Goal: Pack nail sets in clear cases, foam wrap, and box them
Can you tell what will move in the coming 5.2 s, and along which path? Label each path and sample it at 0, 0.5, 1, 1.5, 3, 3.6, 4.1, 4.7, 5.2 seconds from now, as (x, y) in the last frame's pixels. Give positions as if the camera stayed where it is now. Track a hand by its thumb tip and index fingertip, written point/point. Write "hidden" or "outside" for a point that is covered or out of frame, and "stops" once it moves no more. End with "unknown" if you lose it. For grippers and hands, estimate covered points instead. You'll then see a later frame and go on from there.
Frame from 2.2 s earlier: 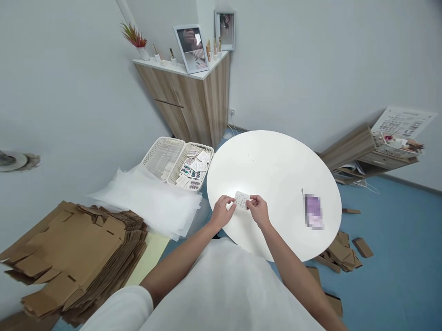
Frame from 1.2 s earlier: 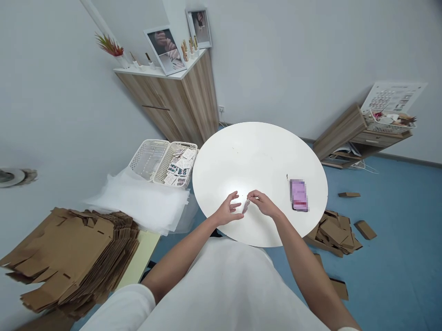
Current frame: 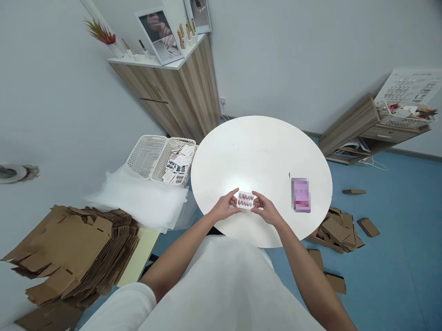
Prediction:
white card of pink press-on nails: (246, 200) (222, 192) (206, 187) (206, 186) (202, 175) stops
left hand: (241, 211)/(240, 189) (218, 200)/(220, 185) (203, 194)/(203, 182) (203, 194)/(202, 184) (198, 186)/(195, 176) (194, 206)/(194, 200) (165, 199)/(165, 194) (150, 165)/(148, 158) (155, 163)/(154, 156)
right hand: (252, 210)/(252, 192) (228, 201)/(230, 186) (211, 194)/(213, 181) (209, 195)/(216, 184) (201, 185)/(213, 175) (207, 202)/(208, 198) (178, 193)/(180, 190) (156, 164)/(156, 157) (159, 156)/(156, 155)

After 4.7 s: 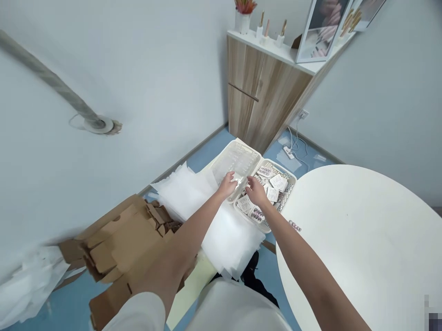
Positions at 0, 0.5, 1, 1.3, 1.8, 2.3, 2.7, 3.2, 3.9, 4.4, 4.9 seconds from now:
clear hinged plastic case: (238, 179) (238, 173) (236, 172) (246, 191) (290, 238) outside outside outside outside outside outside
left hand: (236, 184)/(235, 172) (237, 178)/(236, 166) (234, 177)/(229, 166) (240, 186)/(236, 179) (288, 239)/(282, 219) (381, 330)/(365, 308) outside outside outside outside outside
right hand: (247, 189)/(246, 177) (245, 173)/(242, 170) (241, 174)/(242, 169) (255, 189)/(253, 185) (304, 249)/(308, 233) outside outside outside outside outside outside

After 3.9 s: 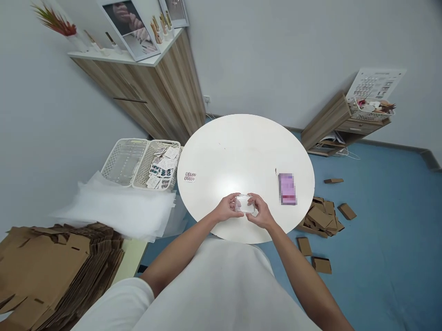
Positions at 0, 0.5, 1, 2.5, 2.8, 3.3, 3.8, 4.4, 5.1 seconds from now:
clear hinged plastic case: (244, 203) (244, 203) (241, 200) (242, 201) (242, 199) (242, 198) (242, 195) stops
left hand: (244, 216)/(243, 196) (244, 216)/(243, 196) (242, 215)/(241, 194) (236, 212)/(234, 204) (235, 210)/(235, 203) (235, 215)/(234, 204) (235, 214)/(237, 201) (234, 216)/(232, 200) (182, 186)/(184, 178)
right hand: (249, 215)/(248, 203) (248, 214)/(249, 204) (245, 210)/(247, 199) (248, 213)/(250, 202) (246, 211)/(246, 204) (246, 216)/(251, 207) (246, 213)/(249, 204) (247, 213)/(250, 204) (207, 193)/(208, 186)

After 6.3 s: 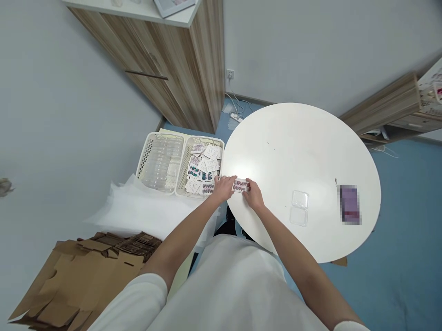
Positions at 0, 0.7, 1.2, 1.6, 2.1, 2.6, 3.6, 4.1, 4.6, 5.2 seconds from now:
white card of pink press-on nails: (240, 186) (282, 212) (301, 218) (300, 216) (298, 215) (300, 217) (315, 231) (316, 225) stops
clear hinged plastic case: (299, 208) (299, 208) (299, 208) (299, 208) (299, 208) (299, 210) (314, 220) (313, 222) (316, 222) (314, 226)
left hand: (232, 191)/(238, 179) (272, 218)/(276, 202) (294, 226)/(296, 211) (291, 223)/(293, 209) (290, 223)/(291, 207) (290, 220)/(291, 212) (308, 233)/(300, 221) (306, 226)/(300, 217) (306, 223)/(302, 216) (305, 231)/(300, 226)
right hand: (246, 193)/(246, 179) (287, 221)/(289, 205) (306, 228)/(306, 213) (303, 225)/(302, 209) (302, 225)/(302, 208) (307, 225)/(304, 211) (325, 217)/(318, 208) (326, 223)/(317, 213) (327, 231)/(322, 218) (324, 234)/(322, 225)

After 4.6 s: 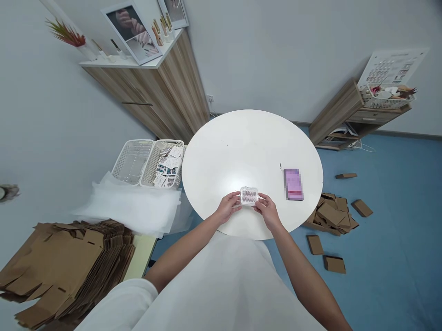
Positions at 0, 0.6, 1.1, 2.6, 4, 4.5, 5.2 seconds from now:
white card of pink press-on nails: (249, 197) (250, 200) (236, 197) (191, 178) (192, 173) stops
clear hinged plastic case: (249, 196) (250, 200) (236, 196) (192, 178) (192, 173) stops
left hand: (238, 197)/(240, 194) (242, 206)/(242, 205) (225, 201)/(226, 197) (190, 187)/(187, 182) (191, 185)/(186, 178) (189, 202)/(188, 196) (154, 219)/(150, 213)
right hand: (256, 202)/(258, 195) (256, 205)/(259, 201) (242, 201)/(245, 197) (192, 185)/(200, 180) (193, 185)/(202, 178) (194, 202)/(193, 198) (154, 216)/(154, 205)

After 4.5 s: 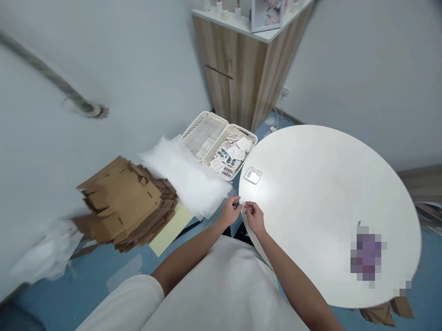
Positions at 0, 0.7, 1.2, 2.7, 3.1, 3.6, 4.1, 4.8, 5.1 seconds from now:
white foam wrap sheet: (186, 177) (187, 175) (187, 173) (196, 176) (195, 178) (205, 174) (263, 192) (293, 218) (300, 220)
left hand: (241, 206)/(240, 198) (202, 201)/(199, 192) (199, 201)/(197, 192) (197, 198)/(196, 195) (197, 199)/(194, 194) (205, 195)/(201, 189) (245, 209)/(235, 190) (270, 228)/(271, 211) (273, 228)/(277, 216)
right hand: (247, 210)/(245, 204) (203, 198)/(205, 187) (198, 196)/(197, 188) (209, 177)/(211, 175) (202, 176)/(204, 176) (223, 178)/(224, 175) (291, 228)/(283, 218) (308, 255)/(306, 239) (310, 251)/(314, 239)

